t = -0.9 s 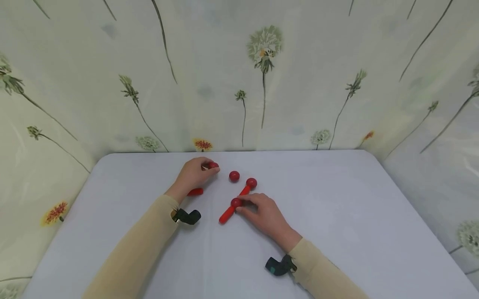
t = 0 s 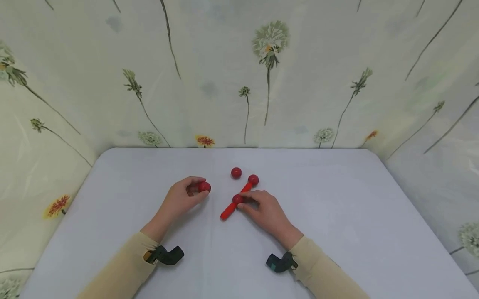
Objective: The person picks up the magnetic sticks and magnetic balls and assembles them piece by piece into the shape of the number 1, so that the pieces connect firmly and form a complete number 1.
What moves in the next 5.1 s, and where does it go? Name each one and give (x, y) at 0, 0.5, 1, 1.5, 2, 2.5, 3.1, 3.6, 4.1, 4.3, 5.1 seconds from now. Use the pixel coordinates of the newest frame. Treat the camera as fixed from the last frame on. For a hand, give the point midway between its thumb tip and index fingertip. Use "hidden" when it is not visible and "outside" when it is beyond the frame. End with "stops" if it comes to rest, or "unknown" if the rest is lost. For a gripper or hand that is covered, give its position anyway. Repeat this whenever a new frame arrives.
red magnetic ball: (205, 188) (205, 204) (204, 209) (206, 210) (209, 214) (210, 219) (213, 222) (215, 224) (218, 222) (218, 222) (223, 218)
left hand: (217, 186) (217, 201) (217, 208) (217, 209) (221, 212) (222, 217) (225, 221) (227, 223) (229, 221) (230, 221) (235, 217)

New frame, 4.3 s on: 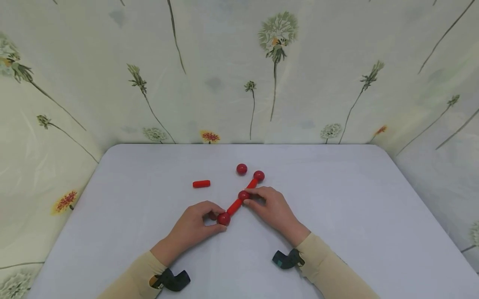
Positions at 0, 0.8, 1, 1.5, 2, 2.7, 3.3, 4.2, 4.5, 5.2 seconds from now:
red magnetic stick-and-ball chain: (243, 196) (248, 193) (249, 191) (253, 189) (254, 189) (255, 188) (255, 188) (257, 186) stops
red magnetic ball: (224, 219) (229, 215) (231, 213) (233, 211) (235, 210) (235, 208) (235, 208) (238, 205) (238, 202) (238, 201)
left hand: (236, 218) (241, 214) (242, 212) (244, 209) (246, 207) (239, 202) (213, 181) (213, 183) (213, 184) (215, 187)
right hand: (255, 196) (259, 193) (260, 191) (262, 190) (264, 189) (264, 188) (264, 188) (267, 186) stops

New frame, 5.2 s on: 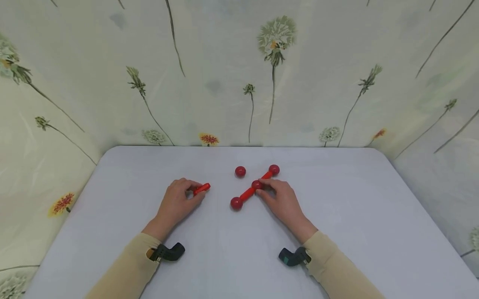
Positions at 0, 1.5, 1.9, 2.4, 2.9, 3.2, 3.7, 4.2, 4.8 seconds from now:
red magnetic stick: (202, 189) (219, 207) (222, 210) stops
left hand: (213, 189) (230, 206) (234, 209) stops
right hand: (266, 186) (267, 186) (267, 186) (267, 186) (266, 186) (266, 186) (267, 186) (268, 188) (251, 199)

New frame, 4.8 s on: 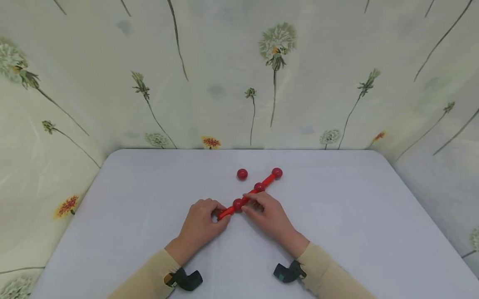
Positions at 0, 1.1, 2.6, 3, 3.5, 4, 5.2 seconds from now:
red magnetic ball: (242, 174) (242, 174) (242, 174) (241, 175) (224, 181) (213, 192) (208, 216)
left hand: (238, 211) (238, 212) (251, 174) (250, 175) (235, 181) (224, 191) (219, 215)

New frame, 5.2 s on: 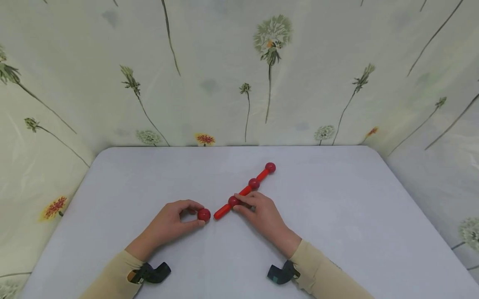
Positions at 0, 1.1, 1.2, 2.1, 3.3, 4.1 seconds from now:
red magnetic stick-and-ball chain: (254, 184) (254, 184) (254, 184) (254, 184) (254, 184) (238, 194)
red magnetic ball: (234, 202) (233, 201) (233, 201) (233, 201) (234, 202) (231, 221)
red magnetic stick: (222, 212) (222, 211) (222, 211) (222, 211) (222, 212) (226, 238)
red magnetic ball: (204, 215) (206, 220) (206, 221) (210, 221) (211, 222) (221, 257)
left hand: (214, 214) (215, 218) (215, 218) (217, 218) (219, 220) (229, 253)
right hand: (245, 200) (244, 200) (244, 200) (245, 200) (250, 193) (250, 191)

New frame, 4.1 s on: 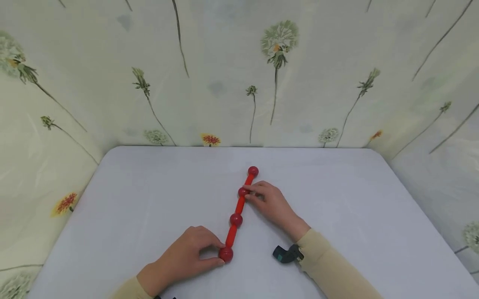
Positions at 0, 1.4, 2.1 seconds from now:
red magnetic stick-and-ball chain: (243, 194) (227, 197) (226, 196)
red magnetic ball: (236, 220) (227, 226) (226, 224)
right hand: (254, 191) (238, 194) (237, 193)

